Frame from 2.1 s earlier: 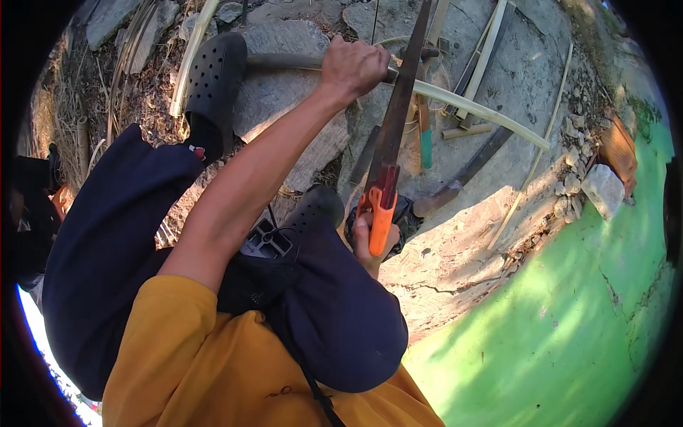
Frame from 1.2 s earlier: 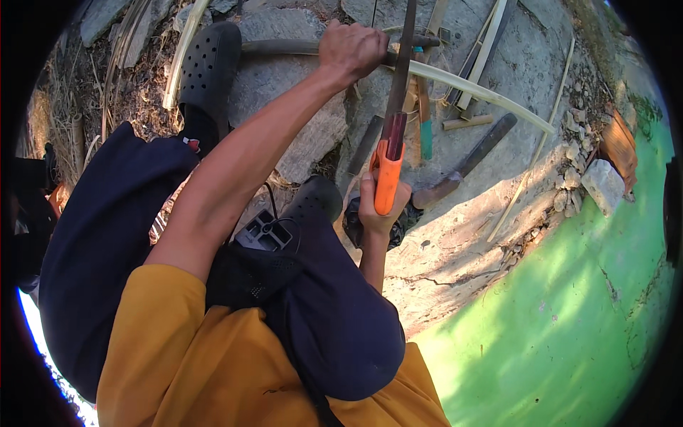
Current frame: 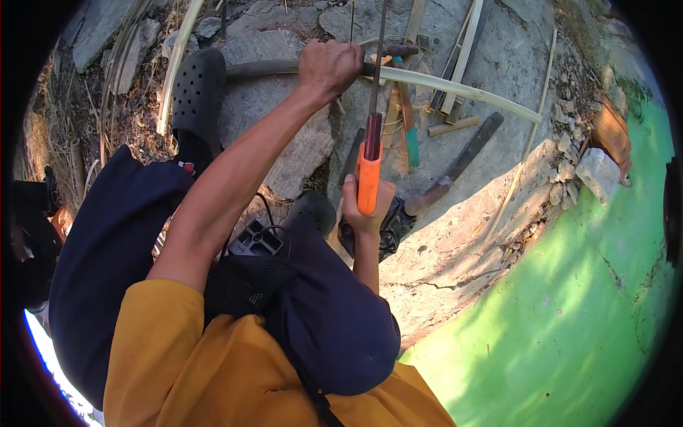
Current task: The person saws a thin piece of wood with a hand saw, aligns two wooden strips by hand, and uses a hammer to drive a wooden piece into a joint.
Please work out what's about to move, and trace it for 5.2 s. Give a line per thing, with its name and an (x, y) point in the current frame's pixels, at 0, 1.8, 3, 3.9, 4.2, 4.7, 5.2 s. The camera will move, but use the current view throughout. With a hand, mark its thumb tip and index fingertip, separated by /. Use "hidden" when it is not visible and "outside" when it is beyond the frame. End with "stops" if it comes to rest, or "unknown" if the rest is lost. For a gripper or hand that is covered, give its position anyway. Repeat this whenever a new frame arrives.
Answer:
hand saw with orange handle: (374, 112) (413, 139) (429, 175) (406, 151) (415, 156) (408, 159) (382, 154)
long bamboo strip: (390, 74) (359, 58) (387, 57) (384, 64) (392, 75) (380, 78) (373, 93)
short bamboo strip with a dark face: (288, 66) (249, 66) (264, 78) (264, 78) (264, 78) (276, 81) (283, 84)
left hand: (357, 45)/(344, 61) (378, 59)/(364, 46) (366, 58)/(354, 56) (370, 47)/(342, 71) (378, 62)/(345, 80) (364, 83)/(354, 69) (359, 95)/(355, 81)
right hand: (348, 177)/(350, 180) (396, 253)/(407, 230) (388, 260)/(385, 258) (376, 241)/(379, 240) (381, 242)/(383, 241) (377, 246)/(378, 248) (361, 241)/(363, 242)

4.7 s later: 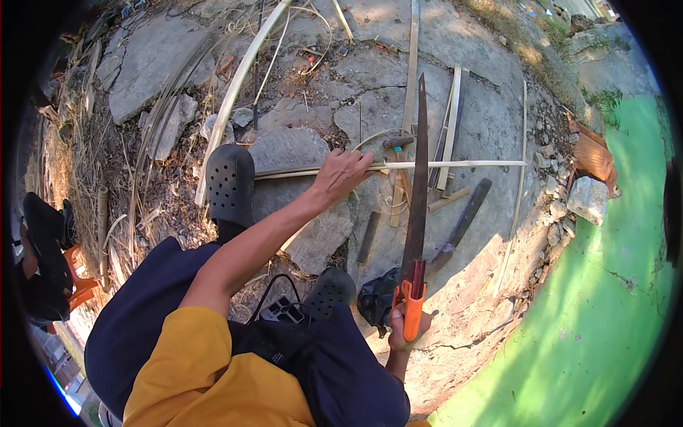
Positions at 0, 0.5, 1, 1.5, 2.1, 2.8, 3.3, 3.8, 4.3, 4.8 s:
hand saw with orange handle: (415, 233) (394, 231) (389, 243) (383, 248) (383, 253) (384, 230) (384, 230) (384, 219) (384, 214) (378, 232)
long bamboo strip: (386, 165) (382, 179) (384, 187) (391, 184) (392, 180) (394, 179) (394, 174) (392, 176) (392, 173) (384, 168)
short bamboo strip with a dark face: (304, 171) (310, 174) (317, 178) (322, 177) (318, 177) (316, 175) (315, 171) stops
left hand: (374, 171)/(365, 159) (370, 182)/(366, 170) (378, 171)/(367, 176) (378, 157)/(363, 174) (371, 154)/(363, 151) (367, 156)/(362, 148) (366, 150)/(361, 144) (365, 153)/(360, 147) (365, 150)/(361, 145) (362, 149)/(357, 143)
right hand: (395, 309)/(396, 311) (381, 306)/(382, 308) (372, 310)/(372, 310) (363, 315)/(366, 317) (369, 314)/(370, 303) (371, 292)/(372, 290) (369, 290)/(370, 286) (370, 280)/(374, 282) (366, 283)/(370, 289) (366, 292)/(368, 292)

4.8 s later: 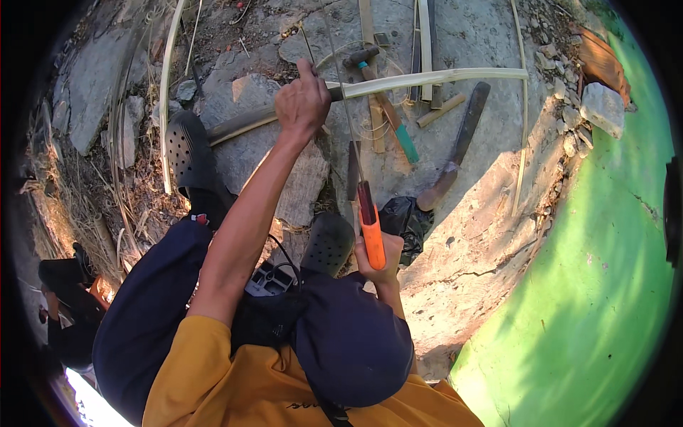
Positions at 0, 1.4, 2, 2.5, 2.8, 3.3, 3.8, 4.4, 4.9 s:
hand saw with orange handle: (359, 165) (370, 147) (363, 147) (359, 125) (364, 153) (352, 102) (360, 142) (355, 112) (352, 120)
long bamboo strip: (352, 91) (358, 71) (351, 72) (360, 77) (356, 73) (353, 69) (355, 72) (367, 90) (356, 76)
left hand: (320, 76)/(312, 72) (316, 61)/(309, 58) (314, 58)/(305, 55) (319, 67)/(311, 64) (314, 59)/(306, 58) (314, 58)/(305, 56) (313, 61)/(303, 59) (317, 68)/(307, 63) (315, 63)/(307, 60)
right hand: (359, 236)/(362, 236) (369, 220)/(373, 222) (368, 219)/(370, 216) (360, 197)/(367, 207) (360, 222)/(362, 220) (359, 181)/(363, 188) (364, 204)/(367, 197) (355, 186)/(362, 195) (360, 207)/(360, 209)

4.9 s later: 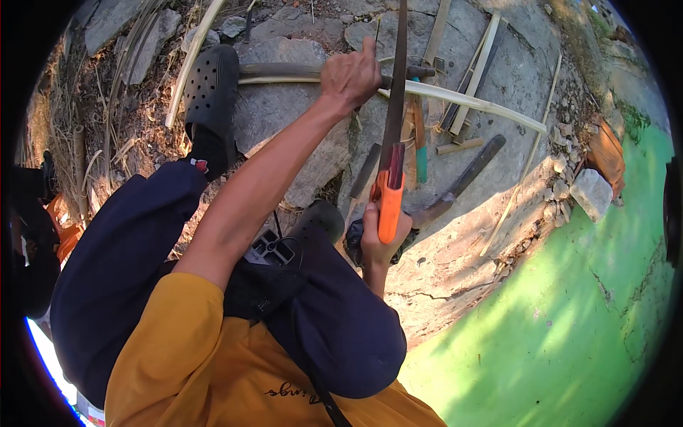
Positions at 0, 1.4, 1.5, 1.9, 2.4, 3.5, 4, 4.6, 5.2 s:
hand saw with orange handle: (394, 126) (393, 139) (398, 118) (397, 131) (386, 152) (452, 227) (460, 229) stops
long bamboo strip: (408, 86) (407, 86) (410, 82) (409, 90) (406, 73) (438, 80) (567, 229) (513, 398) (366, 92)
short bamboo strip with a dark face: (309, 72) (313, 72) (315, 69) (316, 74) (313, 64) (332, 60) (454, 244) hidden outside
left hand: (377, 57)/(370, 51) (377, 55)/(369, 48) (379, 56)/(370, 48) (375, 53)/(365, 45) (377, 49)/(368, 41) (396, 81)/(389, 84) (507, 236)/(487, 227) (429, 418)/(512, 398) outside
right hand: (372, 208)/(371, 210) (369, 197)/(371, 204) (371, 189)/(372, 197) (366, 198)/(369, 191) (362, 213)/(365, 216) (412, 256)/(419, 253) (433, 261)/(454, 256) (513, 399)/(540, 393) (462, 229)/(443, 241)

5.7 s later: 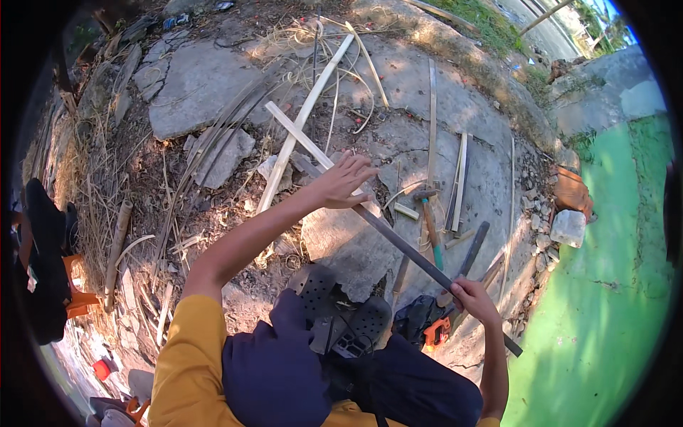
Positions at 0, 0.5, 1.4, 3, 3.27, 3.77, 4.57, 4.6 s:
long bamboo strip: (411, 252) (482, 288) (430, 262) (311, 185) (303, 186) (315, 193) (305, 192) (303, 193)
short bamboo strip with a dark face: (320, 157) (330, 162) (354, 177) (317, 154) (313, 151) (312, 188) (304, 190) (304, 191)
short bamboo strip piece: hidden hidden (502, 346) (370, 183) (364, 182) (381, 241) (371, 253) (368, 250)
left hand: (366, 197)/(375, 168) (396, 208)/(397, 198) (398, 247)/(392, 240) (316, 187)/(315, 190) (312, 193)/(311, 194) (323, 198)/(322, 198) (315, 198)/(325, 197) (313, 196)/(323, 194)
right hand: (451, 282)/(447, 291) (530, 357)/(534, 347) (494, 360)/(502, 353) (356, 186)/(369, 179) (354, 191)/(364, 182) (360, 237)/(362, 236) (353, 250)/(353, 247) (352, 250)/(352, 246)

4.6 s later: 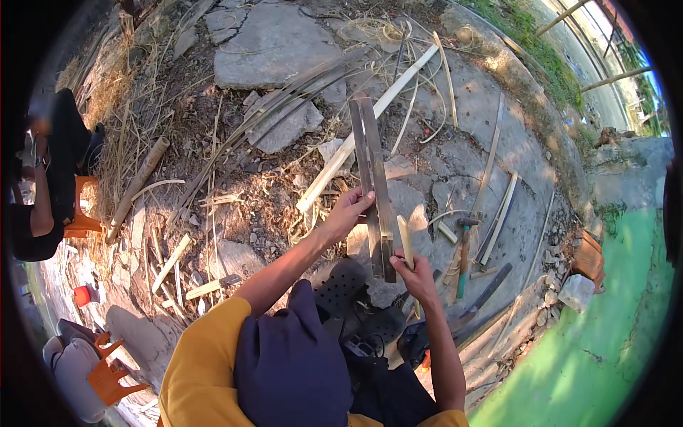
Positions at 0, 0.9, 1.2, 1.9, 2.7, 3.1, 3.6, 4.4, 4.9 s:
long bamboo strip: (366, 187) (375, 192) (389, 197) (392, 199) (401, 196) (384, 197) (373, 200) stops
short bamboo strip with a dark face: (380, 187) (388, 192) (405, 197) (405, 206) (417, 202) (482, 215) (439, 264) (409, 273) (404, 284)
short bamboo strip piece: (410, 262) (437, 223) (411, 205) (407, 213) (416, 209) (472, 223) (430, 264) (398, 270) (396, 280)
left hand: (375, 193)/(383, 194) (386, 203)/(392, 199) (397, 217)/(401, 214) (396, 205)/(401, 205) (402, 211)/(408, 214) (390, 200)/(392, 197) (404, 189)/(406, 151) (383, 170)/(382, 154) (370, 171)/(367, 165)
right hand: (395, 257)/(395, 253) (451, 191)/(431, 185) (413, 159)/(413, 156) (409, 158)/(411, 156) (425, 166)/(422, 160) (485, 199)/(476, 186) (437, 231)/(424, 214) (394, 223)/(390, 202) (380, 215)/(368, 213)

